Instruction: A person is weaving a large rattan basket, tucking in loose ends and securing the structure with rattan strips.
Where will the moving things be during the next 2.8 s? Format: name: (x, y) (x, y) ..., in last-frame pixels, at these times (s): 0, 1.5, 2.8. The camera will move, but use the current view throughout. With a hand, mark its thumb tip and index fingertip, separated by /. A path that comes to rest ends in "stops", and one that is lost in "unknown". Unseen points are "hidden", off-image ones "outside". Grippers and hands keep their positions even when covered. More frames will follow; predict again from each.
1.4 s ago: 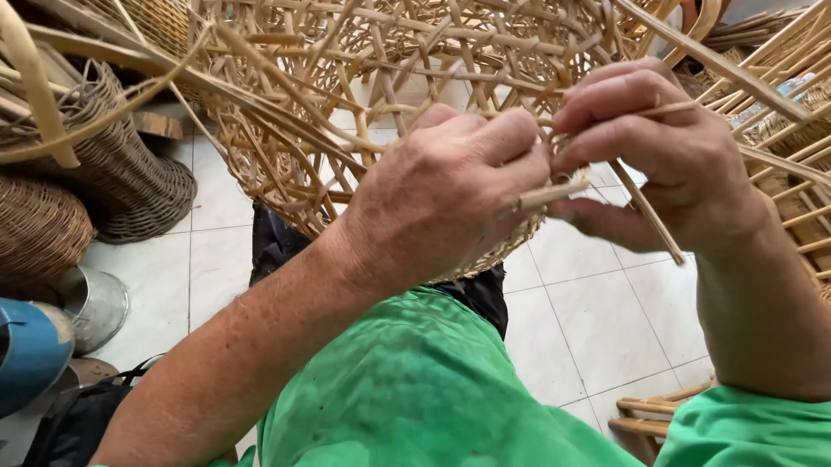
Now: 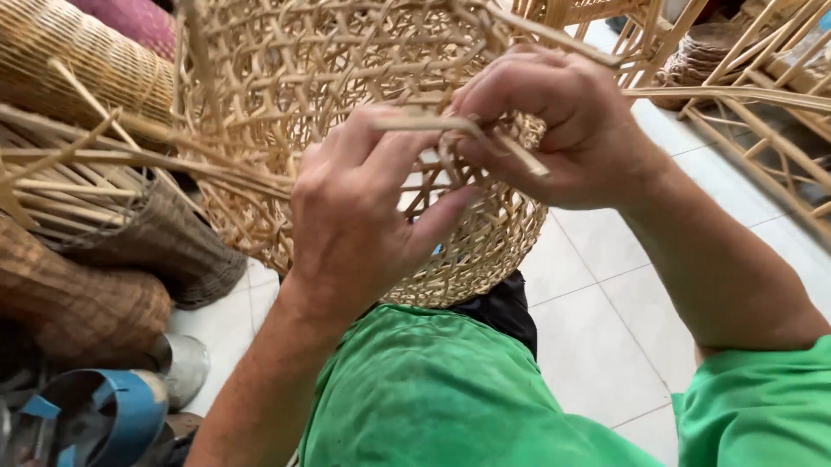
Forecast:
large open-weave rattan basket: (364, 117) (412, 116) (367, 129)
thin rattan binding strip: (500, 140) (462, 170) (531, 125)
left hand: (483, 188)/(439, 130) (467, 199)/(442, 168) (471, 184)/(437, 124)
right hand: (457, 150)/(459, 134) (451, 165)/(447, 158) (467, 143)/(459, 151)

